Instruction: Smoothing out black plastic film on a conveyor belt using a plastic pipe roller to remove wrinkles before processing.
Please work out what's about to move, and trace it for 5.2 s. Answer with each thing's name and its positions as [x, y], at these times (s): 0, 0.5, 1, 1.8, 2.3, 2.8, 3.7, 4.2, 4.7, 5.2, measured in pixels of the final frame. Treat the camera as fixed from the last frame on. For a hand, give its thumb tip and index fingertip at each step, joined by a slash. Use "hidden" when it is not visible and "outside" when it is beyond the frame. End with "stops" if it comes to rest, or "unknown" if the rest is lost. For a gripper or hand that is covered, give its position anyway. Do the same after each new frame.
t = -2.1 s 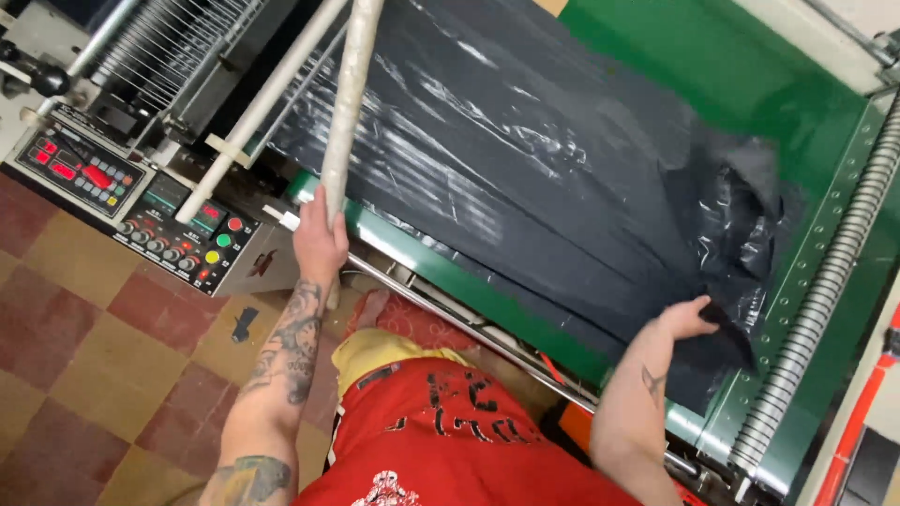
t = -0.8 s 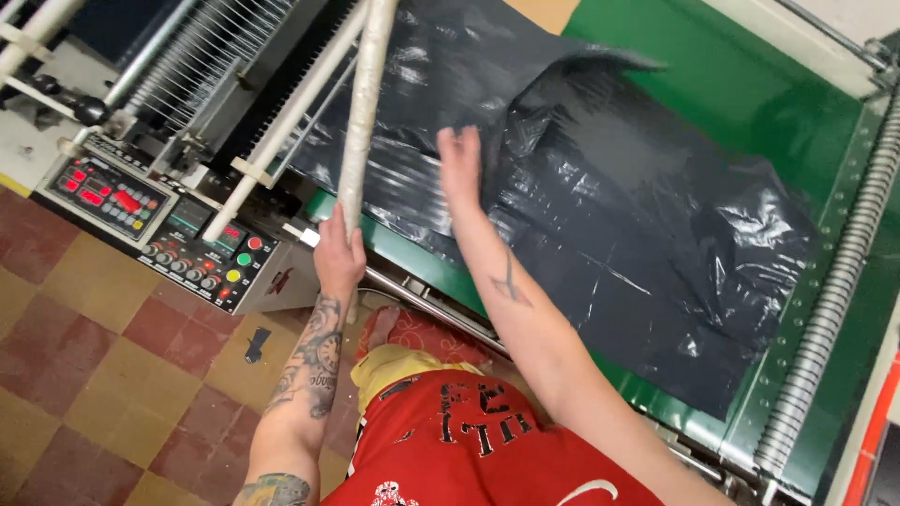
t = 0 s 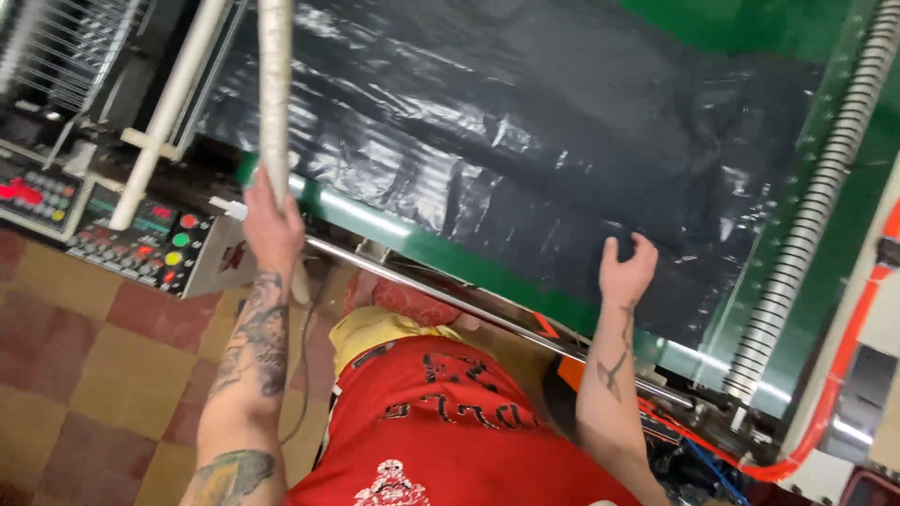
white wrapped plastic pipe: [274, 98] [248, 93] [256, 85] [260, 105] [247, 100] [236, 53] [283, 191] [252, 87] [280, 87] [286, 99]
black plastic film sheet: [506, 155] [506, 155] [485, 124] [472, 145] [488, 158] [480, 112] [520, 165] [477, 165] stops
left hand: [291, 194]/[264, 166] [277, 204]/[248, 178] [281, 198]/[253, 173] [287, 197]/[257, 171] [281, 207]/[249, 182] [280, 206]/[248, 181] [292, 202]/[267, 187] [278, 206]/[245, 181] [279, 214]/[249, 185] [277, 219]/[251, 185]
right hand: [618, 239]/[639, 236] [469, 204]/[484, 187] [517, 119]/[539, 92] [653, 228]/[656, 227] [345, 202]/[339, 178] [599, 144]/[591, 151] [703, 161]/[744, 157] [474, 334]/[496, 335] [477, 329]/[504, 330] [454, 321]/[490, 319]

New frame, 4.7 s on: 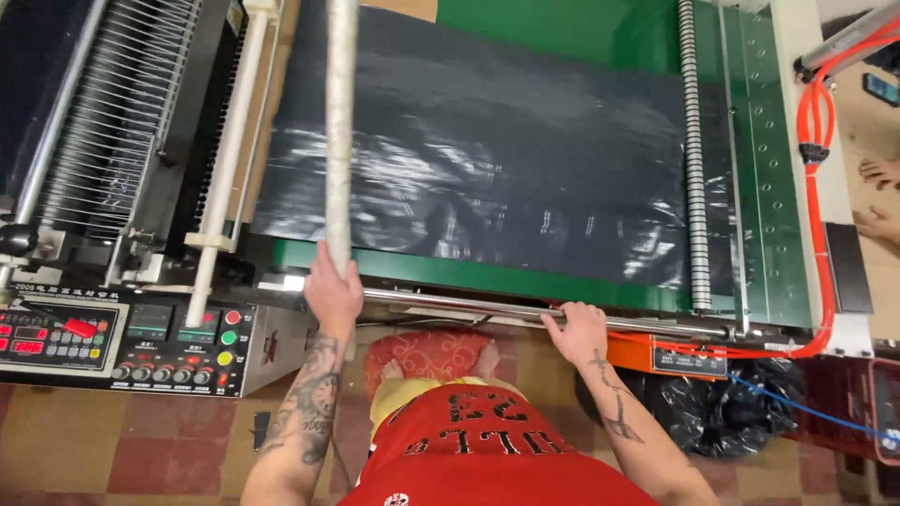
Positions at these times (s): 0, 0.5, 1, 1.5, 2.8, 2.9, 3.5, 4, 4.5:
white wrapped plastic pipe: [339, 155] [344, 164] [331, 190] [411, 223] [578, 263] [562, 246] [422, 240] [394, 232] [485, 218]
black plastic film sheet: hidden hidden hidden hidden [468, 188] [468, 188] [468, 188] [468, 188] [462, 168]
left hand: [353, 262]/[324, 243] [351, 268]/[324, 244] [348, 262]/[319, 241] [382, 272]/[372, 272] [386, 277]/[367, 300] [388, 278]/[369, 298] [382, 235]/[366, 215] [365, 229]/[346, 207] [359, 235]/[351, 224]
right hand: [540, 318]/[561, 314] [521, 316]/[548, 306] [510, 312]/[532, 305] [418, 274]/[429, 228] [557, 341]/[579, 314] [540, 339]/[559, 310] [464, 332]/[462, 306] [454, 325]/[445, 299] [497, 312]/[507, 284]

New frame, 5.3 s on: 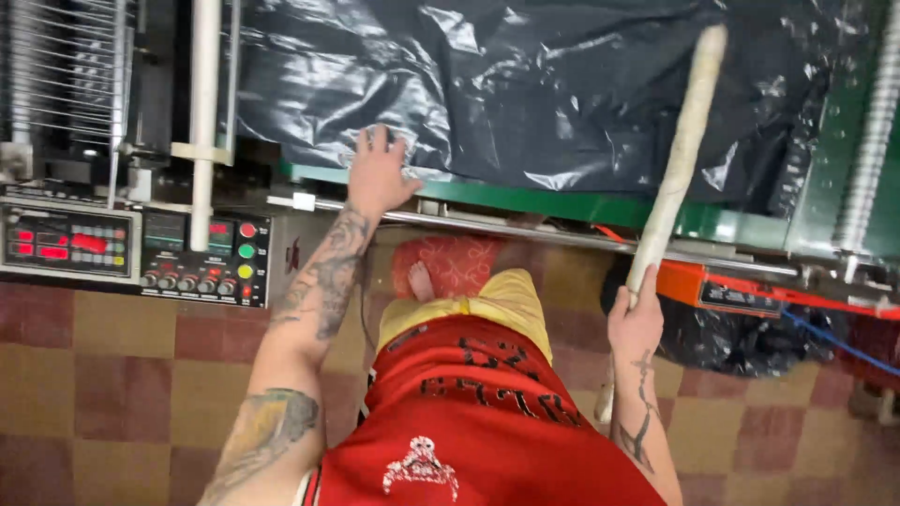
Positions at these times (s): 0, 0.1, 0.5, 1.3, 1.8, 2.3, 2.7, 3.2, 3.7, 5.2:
white wrapped plastic pipe: [665, 211] [646, 170] [335, 114] [741, 225] [560, 147] [392, 133] [657, 208] [620, 146] [259, 92] [352, 77]
black plastic film sheet: [520, 98] [524, 94] [511, 99] [511, 99] [511, 99] [511, 99] [511, 99] [511, 99] [505, 109] [588, 68]
left hand: [419, 189]/[402, 147] [427, 192]/[408, 157] [411, 210]/[395, 224] [414, 207]/[395, 234] [397, 184]/[385, 200] [387, 191]/[376, 206] [389, 188]/[371, 206] [466, 199]/[449, 162] [360, 187]/[317, 166] [410, 192]/[387, 182]
right hand: [623, 290]/[654, 266] [598, 280]/[628, 254] [418, 238]/[412, 200] [690, 264]/[727, 246] [537, 261]/[561, 233] [450, 253]/[446, 219] [617, 270]/[648, 247] [549, 270]/[593, 247] [761, 122]/[784, 113] [696, 254]/[686, 245]

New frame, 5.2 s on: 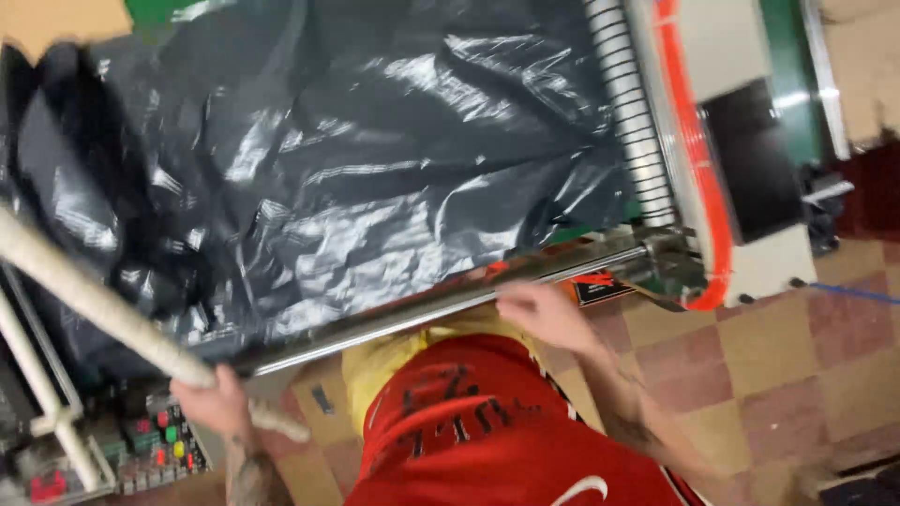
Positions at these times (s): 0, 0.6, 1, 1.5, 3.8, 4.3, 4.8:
white wrapped plastic pipe: [112, 316] [134, 214] outside outside stops
black plastic film sheet: [337, 176] [337, 176] [311, 184] [282, 164] [311, 143] [301, 159] [362, 200]
left hand: [218, 373]/[193, 377] [145, 259]/[81, 252] [200, 254]/[162, 262] [177, 320]/[174, 307] [38, 139]/outside [117, 209]/[74, 210] [202, 231]/[158, 223]
right hand: [502, 309]/[500, 295] [259, 325]/[225, 253] outside [218, 37]/[240, 56] unknown

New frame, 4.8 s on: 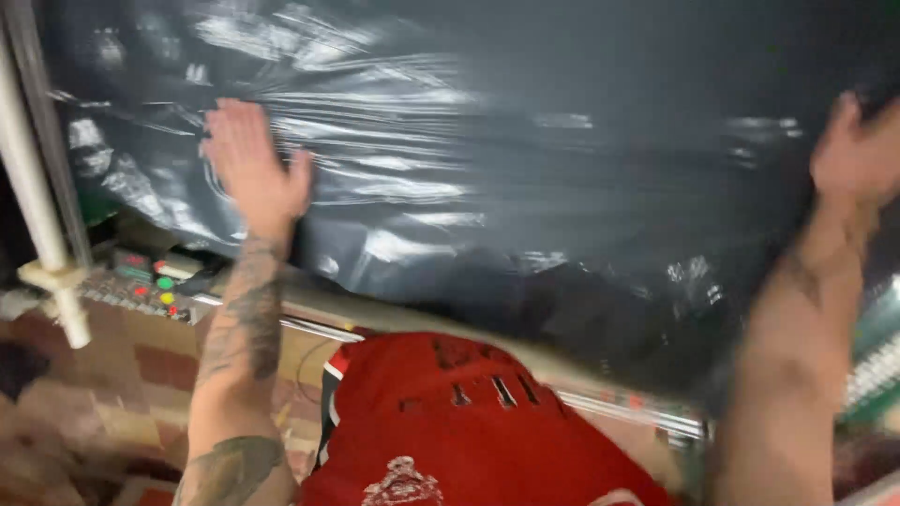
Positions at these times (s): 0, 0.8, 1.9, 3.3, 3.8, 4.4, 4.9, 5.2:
black plastic film sheet: [478, 162] [487, 257] [497, 221] [500, 236] [502, 221] [497, 222] [508, 193] [479, 175]
left hand: [308, 148]/[257, 105] [452, 333]/[462, 315] [428, 337]/[442, 325] [353, 306]/[355, 301] [268, 273]/[271, 280] [218, 245]/[220, 247] [274, 171]/[198, 136] [265, 136]/[217, 95]
right hand: [844, 99]/[895, 97] [687, 356]/[706, 353] [690, 341]/[719, 348] [601, 352]/[605, 339] [628, 348]/[629, 343] [593, 370]/[623, 349] [683, 302]/[751, 297] [723, 260]/[782, 256]

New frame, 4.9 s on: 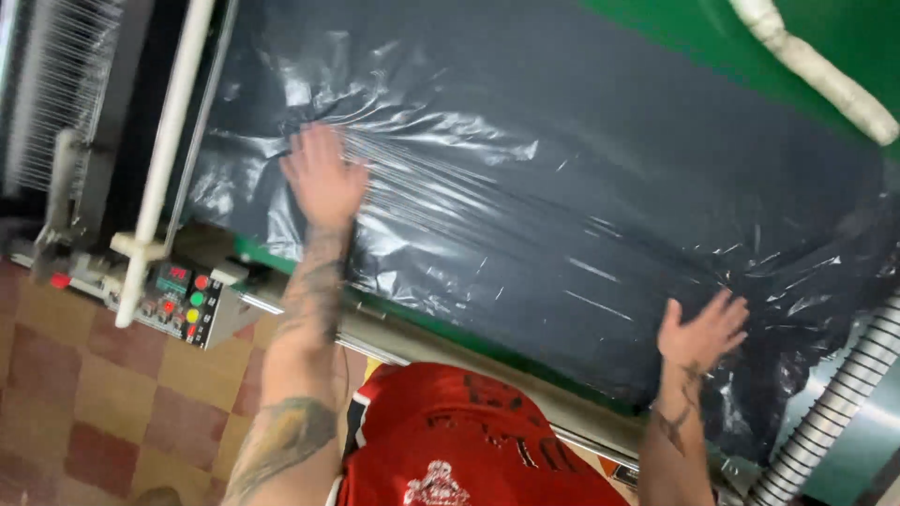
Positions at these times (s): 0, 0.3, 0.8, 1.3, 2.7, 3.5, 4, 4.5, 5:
white wrapped plastic pipe: [795, 53] [795, 53] [752, 149] [718, 225] [330, 337] [195, 346] [187, 363] [63, 349] [114, 286]
black plastic film sheet: [534, 197] [515, 177] [509, 180] [488, 206] stops
black plastic film sheet: hidden hidden hidden hidden hidden hidden [199, 204] [199, 204] [403, 200]
left hand: [364, 159]/[321, 122] [375, 122]/[351, 91] [308, 38]/[289, 32] [243, 315]/[239, 317] [222, 340]/[209, 315] [212, 325]/[218, 315] [218, 334]/[228, 323] [242, 336]/[201, 286] [204, 367]/[174, 325]
right hand: [675, 301]/[729, 292] [702, 255]/[744, 253] unknown

